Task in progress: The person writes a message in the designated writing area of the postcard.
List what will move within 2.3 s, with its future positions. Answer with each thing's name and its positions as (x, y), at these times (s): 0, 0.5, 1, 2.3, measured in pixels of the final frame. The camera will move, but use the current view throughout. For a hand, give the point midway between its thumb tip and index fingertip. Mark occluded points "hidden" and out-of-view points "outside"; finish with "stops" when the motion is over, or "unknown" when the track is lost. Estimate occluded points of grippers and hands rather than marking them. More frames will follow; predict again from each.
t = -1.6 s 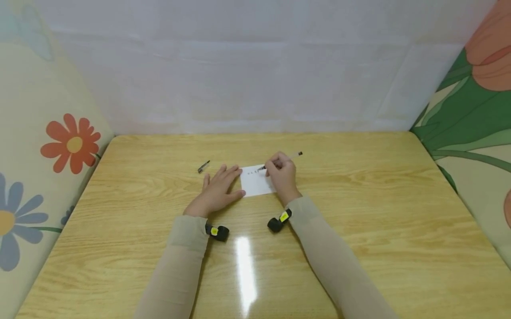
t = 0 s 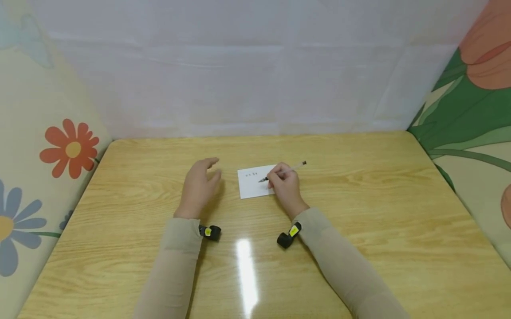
left hand: (204, 164) (186, 166) (182, 168) (188, 168)

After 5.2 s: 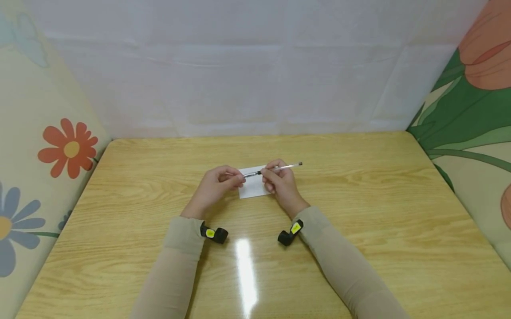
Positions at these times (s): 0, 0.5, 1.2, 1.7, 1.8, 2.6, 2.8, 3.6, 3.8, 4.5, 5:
clear pen with black grip: (275, 169) (273, 169) (270, 172) (269, 173) (269, 173) (261, 173) (259, 174) (258, 178) (257, 180) (256, 185) (255, 185)
pen cap with black clip: (248, 175) (250, 175) (246, 176) (245, 176) (244, 176) (236, 170) stops
left hand: (227, 177) (228, 176) (226, 177) (224, 176) (224, 176) (215, 167) (214, 166) (215, 166) (214, 166) (216, 164) (217, 163)
right hand: (248, 169) (249, 168) (247, 173) (246, 172) (245, 172) (240, 174) (239, 174) (240, 174) (239, 175) (236, 177) (235, 178)

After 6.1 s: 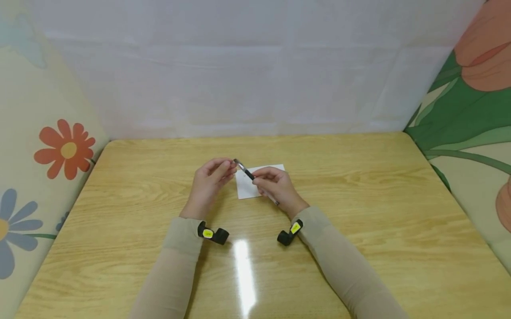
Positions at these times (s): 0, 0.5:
pen cap with black clip: (240, 165) (247, 157)

